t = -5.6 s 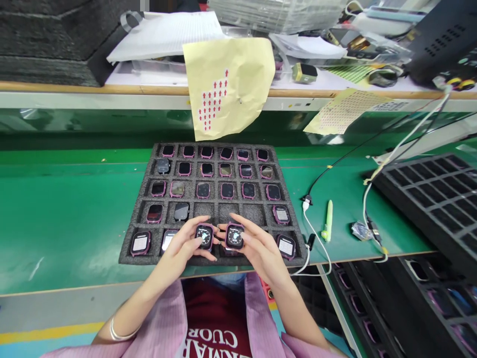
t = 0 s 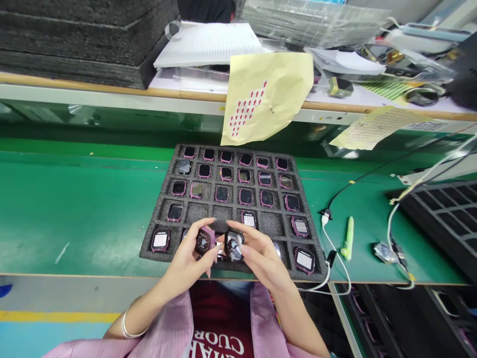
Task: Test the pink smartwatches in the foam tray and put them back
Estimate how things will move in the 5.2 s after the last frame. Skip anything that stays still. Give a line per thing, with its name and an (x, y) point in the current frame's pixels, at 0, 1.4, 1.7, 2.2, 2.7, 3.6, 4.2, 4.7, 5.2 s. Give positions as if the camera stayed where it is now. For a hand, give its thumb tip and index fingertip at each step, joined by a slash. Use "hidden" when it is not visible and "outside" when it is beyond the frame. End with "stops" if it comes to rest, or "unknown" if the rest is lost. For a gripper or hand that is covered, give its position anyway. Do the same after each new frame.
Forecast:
pink smartwatch: (204, 241) (199, 234) (183, 226) (154, 210) (168, 202) (176, 207) stops
dark smartwatch: (234, 245) (235, 231) (218, 216) (219, 214) (219, 214) hidden hidden hidden hidden
pink smartwatch: (175, 212) (175, 212) (175, 212) hidden hidden (198, 209) (199, 206) (202, 205) (198, 208)
left hand: (217, 245)/(213, 220) (201, 233)/(205, 215) (184, 227)/(187, 207) (167, 212)/(163, 189) (174, 205)/(179, 187) (187, 209)/(189, 192) (185, 209)/(188, 193) stops
right hand: (239, 245)/(229, 221) (229, 242)/(231, 212) (217, 228)/(216, 204) (172, 206)/(174, 209) (177, 209)/(177, 211) (206, 202)/(199, 191) (209, 202)/(199, 195) (211, 203)/(204, 194) (207, 204)/(198, 196)

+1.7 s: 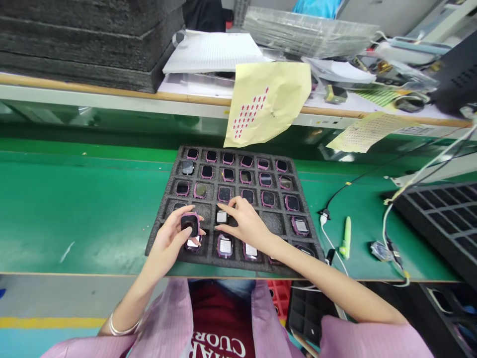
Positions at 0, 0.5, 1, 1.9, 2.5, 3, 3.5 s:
pink smartwatch: (190, 225) (162, 209) (175, 201) (182, 207) stops
pink smartwatch: (179, 207) hidden hidden (204, 208) (206, 205) (208, 204) (205, 206)
left hand: (192, 225)/(193, 206) (175, 211)/(171, 189) (181, 204)/(186, 186) (193, 209)/(195, 192) (191, 209)/(193, 193) stops
right hand: (221, 227)/(219, 204) (177, 206)/(179, 210) (183, 209)/(182, 211) (212, 202)/(204, 191) (215, 201)/(205, 195) (218, 202)/(210, 194) (214, 203)/(204, 195)

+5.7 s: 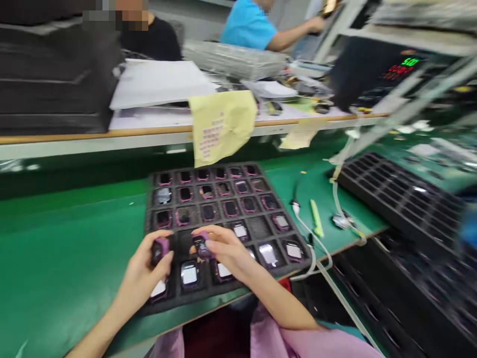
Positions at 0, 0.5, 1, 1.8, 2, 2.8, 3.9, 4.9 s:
pink smartwatch: (160, 251) (166, 244) (168, 248) (166, 245) (164, 241) (158, 244) hidden hidden
pink smartwatch: (203, 246) (192, 243) (197, 244) (195, 242) (197, 243) (202, 243) (204, 250) (200, 245)
pink smartwatch: (163, 219) (163, 219) (163, 219) (163, 219) (163, 219) (164, 215) hidden (170, 237)
left hand: (173, 251)/(169, 234) (168, 251)/(171, 227) (166, 251)/(172, 230) (172, 252)/(170, 223) (171, 250)/(169, 223) (171, 210)/(164, 212) unknown
right hand: (206, 244)/(194, 233) (196, 246)/(186, 228) (191, 258)/(188, 230) (199, 239)/(190, 220) (201, 240)/(191, 224) (207, 238)/(193, 226) (212, 249)/(194, 231) (203, 244)/(193, 228)

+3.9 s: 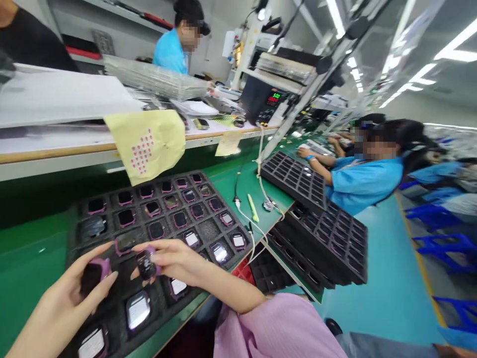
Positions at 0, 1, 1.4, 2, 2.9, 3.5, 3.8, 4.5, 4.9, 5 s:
pink smartwatch: (147, 266) (107, 273) (103, 272) (106, 273) (121, 258) (117, 255) (129, 253) (123, 259) (110, 255) (105, 258)
pink smartwatch: hidden (106, 267) (109, 267) (105, 268) (110, 264) (114, 266) (118, 268) (114, 270) (102, 264) (96, 263)
right hand: (153, 261)/(134, 250) (142, 260)/(131, 247) (141, 258)/(129, 245) (141, 258)/(130, 245) (141, 273)/(136, 231) (145, 266)/(136, 236) (148, 248)/(143, 237) (156, 243)/(141, 238) (131, 264)/(119, 242) (128, 268)/(114, 248)

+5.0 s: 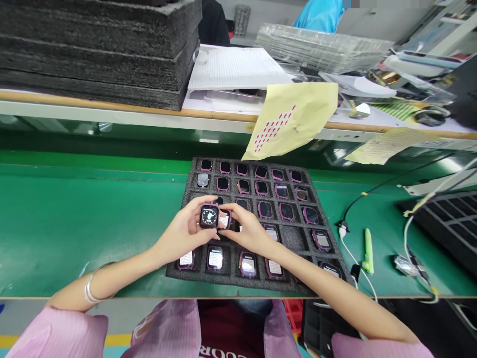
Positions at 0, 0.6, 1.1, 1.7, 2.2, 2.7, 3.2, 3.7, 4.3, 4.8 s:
pink smartwatch: (224, 219) (221, 230) stops
pink smartwatch: (209, 216) (200, 205) (205, 222) (206, 233) (207, 232) (208, 234) (207, 237) (206, 236) (207, 236) (204, 243)
pink smartwatch: (219, 201) (218, 199) (226, 204) (236, 233) (234, 241) (234, 238) (235, 243) (233, 239) (235, 243) (244, 247)
left hand: (220, 230)/(219, 199) (210, 214)/(209, 187) (216, 232)/(221, 210) (217, 238)/(224, 218) (217, 239)/(224, 215) (218, 241)/(226, 220) (214, 245)/(226, 226) (216, 245)/(225, 225) (216, 243)/(226, 223) (214, 250)/(226, 224)
right hand: (221, 233)/(218, 211) (216, 202)/(216, 197) (226, 205)/(222, 197) (244, 221)/(233, 213) (244, 247)/(240, 227) (242, 238)/(233, 218) (245, 244)/(233, 225) (242, 238)/(230, 222) (242, 249)/(232, 225) (254, 253)/(243, 229)

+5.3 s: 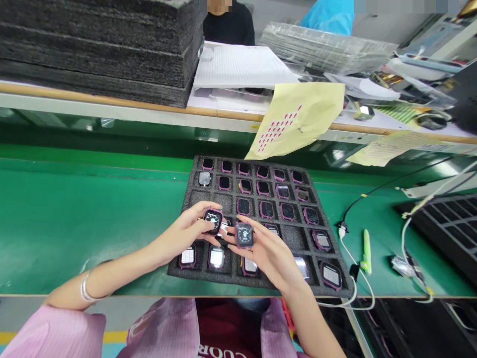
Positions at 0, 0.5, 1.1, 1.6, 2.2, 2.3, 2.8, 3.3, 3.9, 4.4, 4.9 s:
pink smartwatch: (212, 221) (217, 224) (219, 227) (218, 230) (212, 223) (213, 218) (214, 226) (212, 230) (215, 234) stops
pink smartwatch: (244, 235) (250, 230) (251, 233) (250, 236) (224, 204) stops
pink smartwatch: (243, 206) (243, 206) (243, 206) (243, 206) (243, 206) (243, 206) (246, 205) (240, 228) (246, 238) (247, 242) (248, 243)
left hand: (216, 221)/(223, 207) (218, 228)/(226, 211) (225, 229)/(230, 216) (226, 228)/(230, 219) (223, 233)/(223, 207) (222, 231)/(223, 206) (225, 241)/(228, 211) (224, 238)/(228, 220) (227, 242)/(231, 224) stops
right hand: (254, 229)/(240, 215) (253, 231)/(249, 210) (259, 233)/(250, 214) (248, 245)/(251, 213) (222, 209)/(224, 199) (236, 203)/(239, 205) (242, 202)/(243, 198) (248, 230)/(238, 211) (254, 238)/(240, 220) (254, 244)/(240, 224) (256, 246)/(243, 225)

